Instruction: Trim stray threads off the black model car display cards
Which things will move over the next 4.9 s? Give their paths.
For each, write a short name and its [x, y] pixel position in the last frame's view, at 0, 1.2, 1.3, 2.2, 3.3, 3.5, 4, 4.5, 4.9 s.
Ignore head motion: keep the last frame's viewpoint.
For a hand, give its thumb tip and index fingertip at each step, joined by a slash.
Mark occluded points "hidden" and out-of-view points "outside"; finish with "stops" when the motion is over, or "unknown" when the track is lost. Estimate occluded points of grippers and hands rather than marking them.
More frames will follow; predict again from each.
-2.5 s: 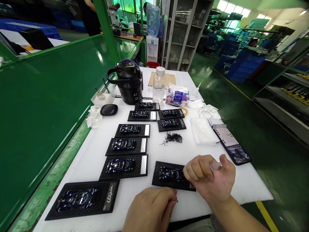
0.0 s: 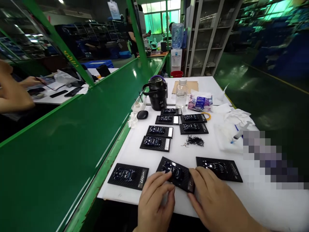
left hand: [166, 187]/[173, 189] [174, 170]/[171, 162] [174, 171]/[171, 163] [174, 170]/[169, 156] [173, 171]/[170, 159] [174, 171]/[170, 159] [174, 171]/[170, 159] [173, 169]/[170, 158] [174, 170]/[169, 156]
right hand: [195, 192]/[189, 173] [193, 194]/[180, 175] stops

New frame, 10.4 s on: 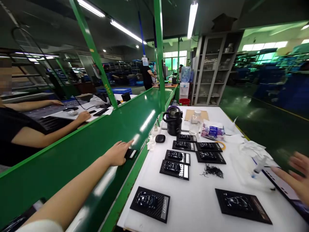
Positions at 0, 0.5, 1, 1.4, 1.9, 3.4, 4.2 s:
black model car display card: [129, 153] [115, 173] outside [149, 210] [159, 206] [243, 223] [243, 220]
clear glue syringe: [259, 167] [251, 162] [247, 164] [252, 163] [259, 165] [287, 195] [280, 194]
left hand: [127, 160]/[133, 142] [116, 180]/[112, 160] outside/[128, 197] [133, 221]/[143, 186] [145, 217]/[151, 187] [214, 231]/[208, 193] [212, 226]/[208, 191]

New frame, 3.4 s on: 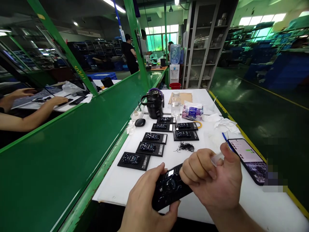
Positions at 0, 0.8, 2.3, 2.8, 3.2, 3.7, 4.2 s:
black model car display card: [171, 187] [174, 185] [132, 175] stops
clear glue syringe: [216, 160] [210, 159] [222, 135] stops
tiny thin black part: hidden hidden [164, 157] [160, 172] [158, 171] [160, 173] [159, 174]
right hand: [231, 139]/[217, 176] [220, 141]/[209, 177] [170, 159]/[168, 163] [167, 174]/[163, 181] [165, 172]/[161, 173] [166, 175]/[162, 180] [164, 175]/[160, 183]

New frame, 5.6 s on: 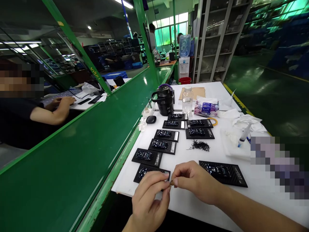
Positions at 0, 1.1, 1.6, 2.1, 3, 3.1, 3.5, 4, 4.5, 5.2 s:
black model car display card: [223, 173] [223, 173] [223, 173] [205, 180] [206, 179] [206, 179] [206, 180] [203, 180] stops
tiny thin black part: [171, 183] hidden [158, 193] [192, 200] hidden hidden hidden hidden hidden hidden
left hand: [164, 186]/[171, 185] [147, 180]/[151, 180] [152, 194]/[155, 198] [181, 197]/[188, 202] [202, 178]/[207, 181] [201, 178]/[206, 182] [200, 177]/[203, 180] [198, 175]/[196, 165] [201, 174]/[191, 156] [200, 175]/[195, 157]
right hand: [172, 183]/[173, 188] [168, 198]/[158, 180] [208, 203]/[190, 178] [221, 198]/[217, 173] [218, 202]/[209, 182] [218, 201]/[209, 182] [217, 201]/[207, 181] stops

